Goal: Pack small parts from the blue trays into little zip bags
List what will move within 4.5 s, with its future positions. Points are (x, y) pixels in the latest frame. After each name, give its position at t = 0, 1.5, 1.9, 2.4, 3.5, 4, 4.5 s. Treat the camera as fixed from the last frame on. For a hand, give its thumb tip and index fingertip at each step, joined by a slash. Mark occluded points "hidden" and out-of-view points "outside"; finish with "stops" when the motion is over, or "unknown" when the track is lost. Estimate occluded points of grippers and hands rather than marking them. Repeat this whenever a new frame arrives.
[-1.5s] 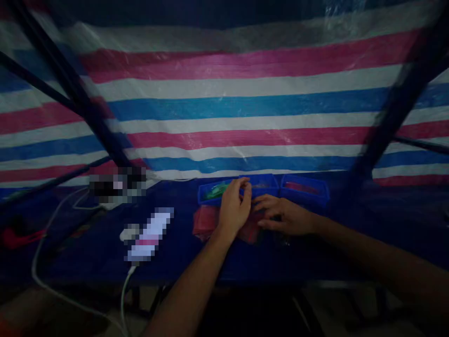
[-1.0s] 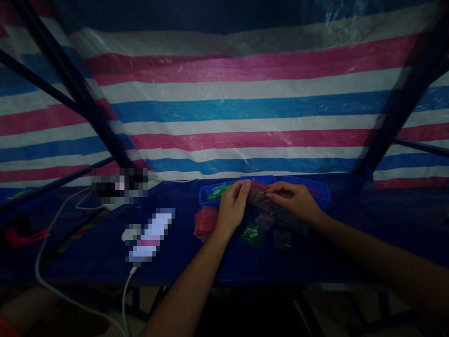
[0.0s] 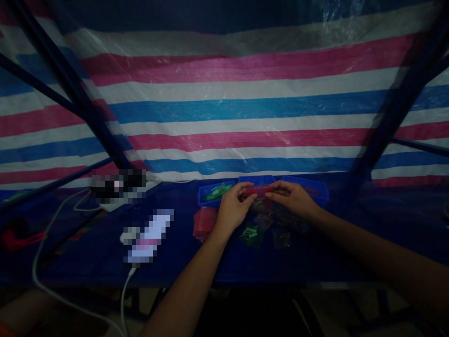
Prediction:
small red zip bag: (259, 190) (262, 194) (261, 192) (261, 189) (267, 183) (262, 191) (270, 188)
left hand: (256, 197)/(254, 186) (259, 193)/(259, 187) (268, 202)/(266, 192) (260, 196)/(262, 195) (268, 202)/(266, 190) (257, 193)/(261, 193) (267, 199)/(263, 185)
right hand: (268, 197)/(268, 192) (269, 193)/(271, 188) (268, 193)/(264, 192) (268, 196)/(267, 185) (272, 188)/(276, 187) (272, 186)/(276, 176) (271, 189)/(276, 188)

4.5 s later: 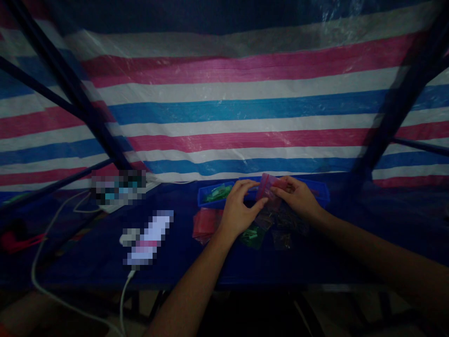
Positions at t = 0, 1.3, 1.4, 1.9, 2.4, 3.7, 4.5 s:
small red zip bag: (270, 189) (291, 168) (295, 171) (301, 180) (308, 192) stops
small clear zip bag of parts: (265, 221) (265, 221) (265, 221) (265, 217) (265, 213) (260, 192) (264, 197)
left hand: (267, 200)/(263, 186) (268, 214)/(270, 205) (268, 215)/(270, 206) (272, 220)/(270, 207) (266, 214)/(267, 212) (259, 200)/(260, 187) (262, 202)/(265, 192)
right hand: (271, 189)/(276, 188) (292, 172)/(288, 169) (293, 173)/(292, 173) unknown

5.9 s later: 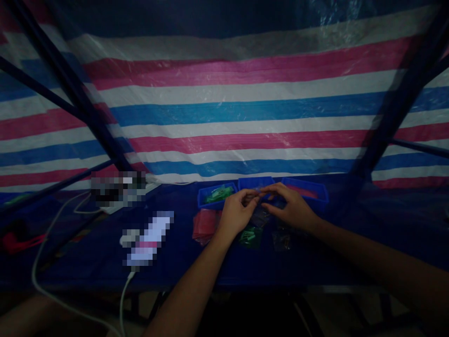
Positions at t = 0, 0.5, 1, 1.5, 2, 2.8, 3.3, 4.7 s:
left hand: (260, 200)/(261, 195) (265, 206)/(262, 193) (264, 204)/(260, 193) (264, 204)/(260, 191) (266, 209)/(262, 191) (261, 202)/(255, 184) (261, 201)/(263, 198) (260, 205)/(261, 194)
right hand: (266, 205)/(262, 192) (267, 200)/(265, 192) (268, 195)/(270, 188) (266, 200)/(265, 190) (266, 202)/(265, 194) (269, 201)/(266, 200) (268, 201)/(265, 198) (267, 203)/(265, 193)

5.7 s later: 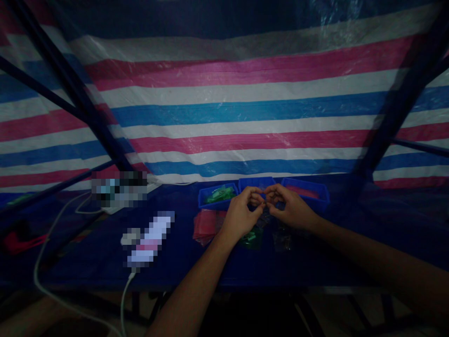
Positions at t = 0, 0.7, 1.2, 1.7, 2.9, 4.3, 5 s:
left hand: (263, 207)/(265, 195) (262, 209)/(264, 192) (262, 205)/(260, 186) (261, 206)/(262, 185) (259, 202)/(255, 180) (261, 202)/(264, 199) (263, 202)/(264, 200)
right hand: (271, 207)/(265, 195) (269, 207)/(263, 195) (269, 202)/(264, 191) (268, 203)/(264, 192) (271, 201)/(262, 202) (268, 202)/(261, 191) (270, 197)/(265, 197)

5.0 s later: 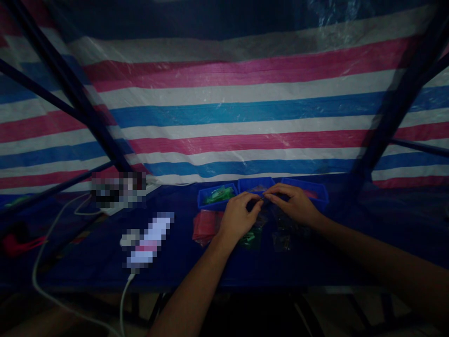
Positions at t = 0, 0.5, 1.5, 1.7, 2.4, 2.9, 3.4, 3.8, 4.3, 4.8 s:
left hand: (262, 202)/(264, 200) (263, 202)/(264, 200) (260, 203)/(262, 202) (261, 203)/(260, 202) (262, 204)/(262, 204) (263, 204)/(264, 202) (255, 199)/(265, 198) (260, 202)/(261, 187) (261, 205)/(262, 184) (260, 202)/(266, 193)
right hand: (269, 197)/(264, 197) (267, 202)/(265, 193) (267, 201)/(265, 192) (267, 201)/(265, 192) (267, 201)/(265, 192) (267, 201)/(265, 198) (266, 208)/(261, 206) (268, 200)/(264, 195) (266, 205)/(261, 201) (269, 200)/(265, 199)

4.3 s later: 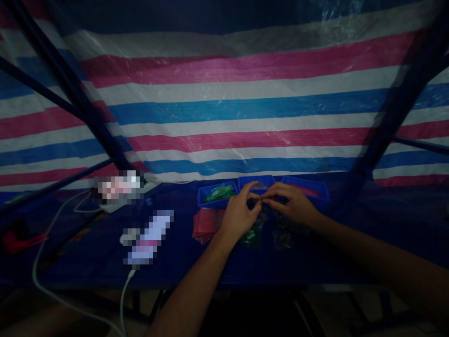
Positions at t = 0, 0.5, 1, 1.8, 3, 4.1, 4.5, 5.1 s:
left hand: (261, 203)/(262, 182) (260, 200)/(266, 191) (259, 199)/(258, 180) (260, 203)/(257, 180) (258, 200)/(264, 193) (261, 206)/(261, 195) (262, 207)/(265, 193) (263, 206)/(266, 192)
right hand: (266, 203)/(261, 199) (269, 198)/(265, 197) (273, 196)/(263, 194) (272, 197)/(261, 194) (271, 200)/(262, 192) (266, 205)/(262, 200) (268, 205)/(266, 202) (269, 202)/(263, 198)

